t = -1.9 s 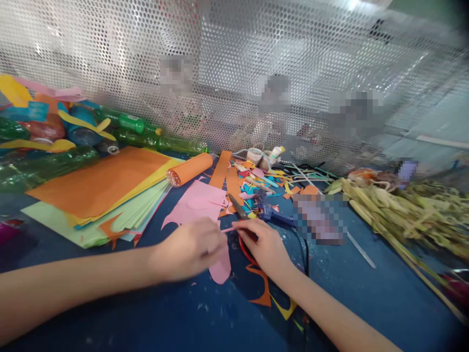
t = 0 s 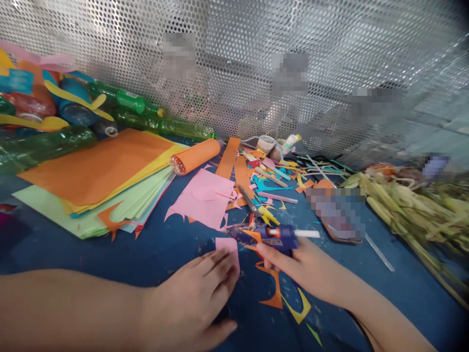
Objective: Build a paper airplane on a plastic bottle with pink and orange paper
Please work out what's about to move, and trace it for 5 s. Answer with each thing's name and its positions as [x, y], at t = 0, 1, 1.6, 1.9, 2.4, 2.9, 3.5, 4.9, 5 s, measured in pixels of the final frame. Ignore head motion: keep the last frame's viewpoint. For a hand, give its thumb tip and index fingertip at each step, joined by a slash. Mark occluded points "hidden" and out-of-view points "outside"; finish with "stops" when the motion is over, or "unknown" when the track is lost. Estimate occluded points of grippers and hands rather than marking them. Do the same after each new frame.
thin pink strip: [234, 226] [234, 226] [234, 226] [234, 226] [234, 226] [234, 226] [233, 224] [223, 239] [223, 239]
blue hot glue gun: [273, 237] [263, 241] [268, 243] [275, 243] [302, 219] [283, 209] stops
right hand: [260, 246]/[260, 260] [253, 251]/[244, 259] [258, 254]/[243, 243] [265, 255]/[254, 251] [286, 227]/[279, 224] [286, 215]/[282, 200] [240, 223]/[240, 224] [233, 238]/[233, 242] [233, 238]/[233, 243]

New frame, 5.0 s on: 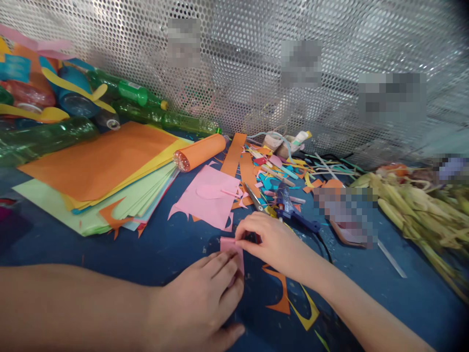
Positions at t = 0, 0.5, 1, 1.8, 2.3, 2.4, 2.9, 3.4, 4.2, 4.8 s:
pink rounded paper wing: [232, 251] [232, 251] [232, 265] [232, 267] [232, 267] [232, 267] [232, 267] [231, 266] [231, 265] [234, 268]
left hand: [243, 329]/[246, 279] [243, 328]/[246, 278] [231, 237]/[236, 237] [231, 243]/[231, 247] [228, 245]/[221, 251] [228, 246]/[222, 251] [227, 253]/[224, 253] [226, 246]/[230, 247] [222, 214]/[207, 232] [227, 246]/[232, 244]
right hand: [240, 240]/[239, 245] [240, 241]/[240, 247] [244, 241]/[238, 244] [241, 244]/[238, 246] [247, 257]/[244, 256] [249, 260]/[246, 259] [239, 241]/[237, 244] [239, 245]/[238, 246] [240, 244]/[237, 244] [242, 244]/[240, 248]

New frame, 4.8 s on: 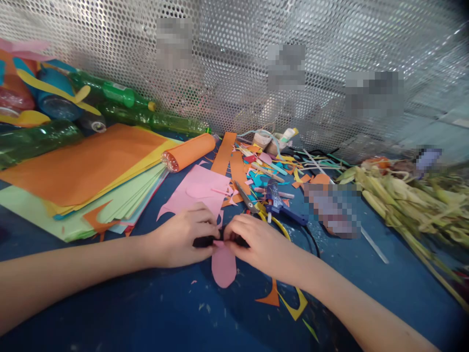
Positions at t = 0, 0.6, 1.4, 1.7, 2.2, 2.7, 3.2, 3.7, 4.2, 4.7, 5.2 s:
pink rounded paper wing: [224, 265] [216, 242] [216, 231] [217, 230] [217, 232] [239, 199] [225, 215] stops
pink rounded paper wing: [199, 191] [199, 191] [199, 191] [199, 191] [199, 191] hidden hidden hidden [201, 197] [201, 208] [200, 209]
thin pink strip: [221, 242] [219, 226] [218, 219] [219, 217] [219, 218] [245, 187] [228, 202] hidden hidden hidden [233, 208]
thin pink strip: [219, 192] [219, 192] [219, 192] [219, 192] [219, 192] [219, 192] [219, 192] [219, 192] [221, 193] [235, 195] [222, 254]
left hand: [215, 243]/[220, 240] [215, 230]/[220, 224] [209, 222]/[219, 219] [206, 219]/[217, 213] [210, 221]/[218, 218] [196, 198]/[204, 207] [211, 217]/[215, 204] [209, 213]/[210, 199] [205, 207]/[210, 198] [201, 212]/[213, 201] [198, 213]/[212, 207]
right hand: [231, 241]/[229, 244] [226, 230]/[223, 230] [231, 223]/[224, 219] [234, 222]/[224, 216] [234, 222]/[224, 218] [253, 194]/[248, 190] [239, 204]/[232, 199] [231, 211]/[222, 197] [232, 211]/[224, 199] [246, 200]/[246, 202] [234, 258]/[229, 255]

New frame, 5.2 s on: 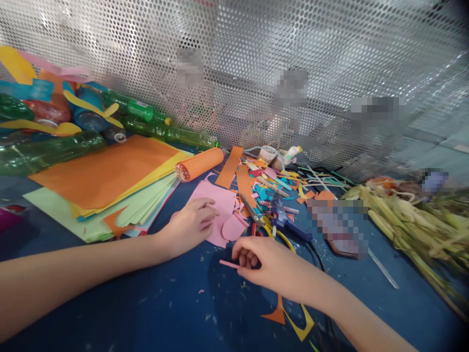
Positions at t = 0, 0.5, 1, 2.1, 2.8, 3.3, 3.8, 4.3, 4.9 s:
pink rounded paper wing: [210, 219] [212, 221] [218, 232] [243, 289] [233, 293] [233, 278] stops
thin pink strip: [230, 264] [237, 276] [234, 253] stops
blue hot glue gun: [287, 223] [287, 223] [286, 223] [300, 228] [283, 228] [271, 261] stops
pink paper sheet with cut edges: [215, 204] [216, 205] [208, 202] [207, 212] stops
left hand: [208, 223]/[220, 217] [212, 223]/[220, 220] [223, 232]/[224, 223] [235, 284]/[241, 289] [228, 293]/[227, 289] outside/[244, 294] stops
right hand: [242, 269]/[237, 266] [250, 279]/[252, 279] [302, 225]/[296, 212] [281, 223]/[283, 244] [271, 231]/[266, 245] [260, 273]/[267, 293] [258, 277]/[239, 263] [262, 280]/[244, 264] [259, 277]/[241, 261]

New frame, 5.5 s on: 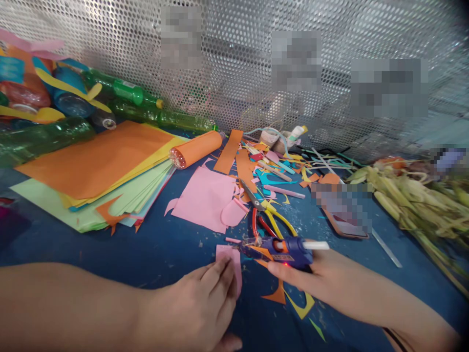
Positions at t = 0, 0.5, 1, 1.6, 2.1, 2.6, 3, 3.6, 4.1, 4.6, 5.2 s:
thin pink strip: [234, 241] [234, 241] [234, 241] [234, 241] [234, 241] [234, 241] [234, 230] [232, 238] [226, 246] [226, 246] [231, 247]
blue hot glue gun: [284, 253] [300, 249] [295, 211] [292, 188] stops
red and yellow scissors: [266, 215] [266, 215] [266, 215] [266, 215] [267, 212] [281, 203] stops
right hand: [272, 266]/[253, 250] [283, 268]/[264, 251] unknown

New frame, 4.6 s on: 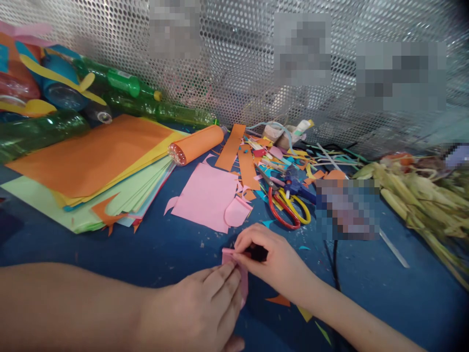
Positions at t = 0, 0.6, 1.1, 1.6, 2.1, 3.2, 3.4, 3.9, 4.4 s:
pink rounded paper wing: [240, 270] [240, 270] [237, 285] [237, 285] [237, 286] [238, 273] [249, 270] [243, 279] [238, 271]
thin pink strip: [230, 251] [233, 252] [232, 252] [235, 256] [240, 258] [239, 247] [245, 242] [243, 246] [236, 243]
left hand: [244, 342]/[245, 290] [245, 339]/[247, 291] [232, 251]/[237, 247] [231, 254]/[232, 260] [224, 265]/[222, 270] [231, 248]/[241, 250] [234, 245]/[243, 246] [238, 251]/[242, 251] [241, 247]/[239, 247]
right hand: [237, 253]/[240, 257] [245, 247]/[239, 245] [244, 256]/[238, 254] [246, 258]/[241, 260] unknown

